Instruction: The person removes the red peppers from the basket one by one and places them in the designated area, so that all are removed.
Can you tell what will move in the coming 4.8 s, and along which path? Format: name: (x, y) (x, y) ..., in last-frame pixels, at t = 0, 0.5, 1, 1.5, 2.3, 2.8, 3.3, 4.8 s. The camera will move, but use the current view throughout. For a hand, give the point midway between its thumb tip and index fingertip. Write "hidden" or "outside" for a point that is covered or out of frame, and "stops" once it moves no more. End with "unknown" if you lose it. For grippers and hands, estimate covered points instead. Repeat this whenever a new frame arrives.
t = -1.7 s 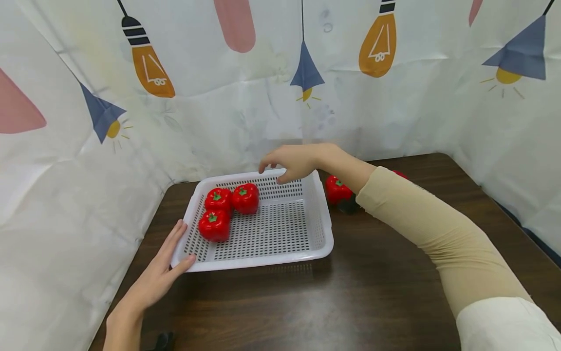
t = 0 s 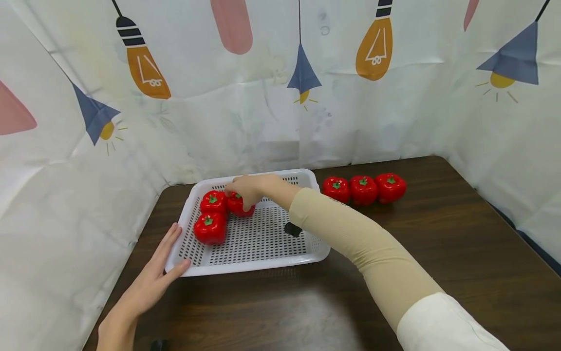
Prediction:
red bell pepper: (240, 204) (245, 204) (250, 209) (252, 207) (260, 204) (265, 202) (291, 199) (348, 213)
right hand: (226, 206) (228, 206) (233, 209) (236, 208) (246, 207) (255, 209) (279, 203) (340, 218)

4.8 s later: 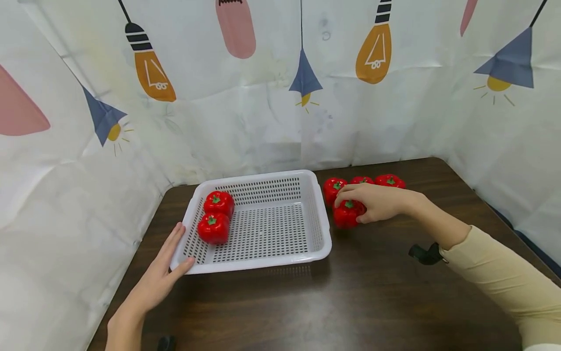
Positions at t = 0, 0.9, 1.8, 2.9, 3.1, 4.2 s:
right hand: (340, 217) (335, 219) (313, 199) (237, 213) (226, 216) (203, 235)

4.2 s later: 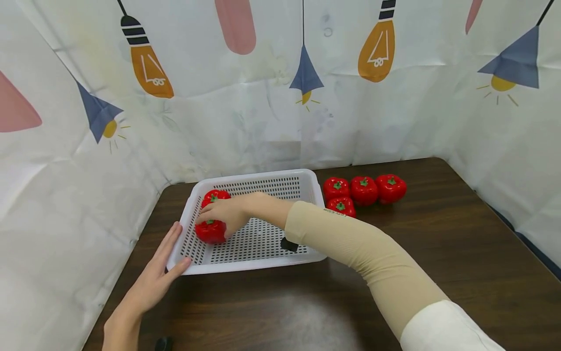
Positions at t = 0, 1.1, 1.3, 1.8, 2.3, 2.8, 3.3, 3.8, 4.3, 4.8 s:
red bell pepper: (211, 229) (228, 236) (232, 235) (235, 236) (257, 227) (279, 213) (314, 199) (343, 193) (368, 197) (377, 209)
right hand: (201, 235) (209, 243) (212, 243) (219, 244) (242, 234) (267, 220) (302, 204) (334, 198) (359, 201) (369, 212)

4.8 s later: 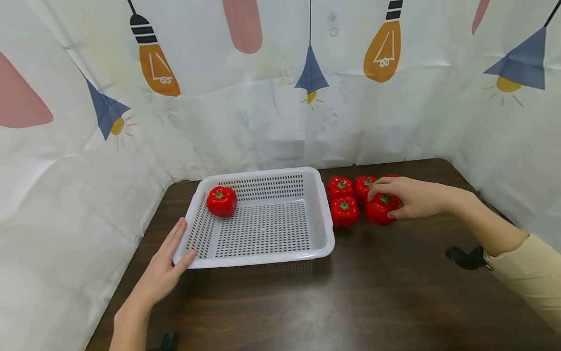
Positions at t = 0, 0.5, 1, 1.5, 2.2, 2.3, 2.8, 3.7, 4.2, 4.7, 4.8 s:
right hand: (373, 211) (373, 220) (368, 219) (365, 215) (358, 197) (353, 193) (325, 179) (273, 183) (239, 190) (213, 202) (209, 205)

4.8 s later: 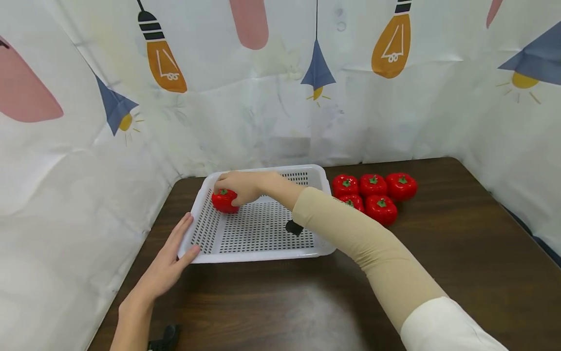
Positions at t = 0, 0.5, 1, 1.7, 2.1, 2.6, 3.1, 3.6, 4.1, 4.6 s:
red bell pepper: (225, 199) (223, 199) (227, 200) (237, 211) (245, 214) (256, 216) (271, 214) (287, 203) (310, 199) (343, 192)
right hand: (214, 201) (206, 205) (210, 204) (221, 216) (229, 218) (243, 223) (259, 222) (276, 215) (300, 213) (335, 203)

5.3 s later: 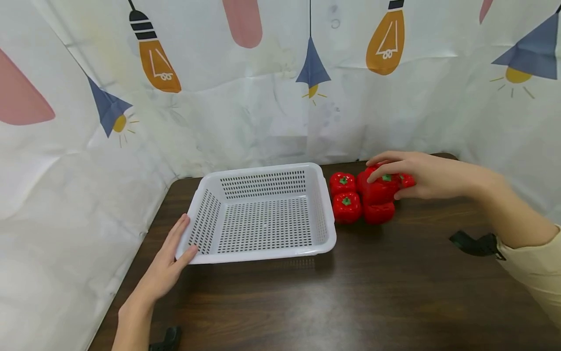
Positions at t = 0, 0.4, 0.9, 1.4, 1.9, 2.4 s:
red bell pepper: (379, 184) (402, 186) (415, 192) (417, 201) (416, 208) (411, 205)
right hand: (377, 195) (397, 195) (411, 201) (412, 209) (408, 212) (405, 210)

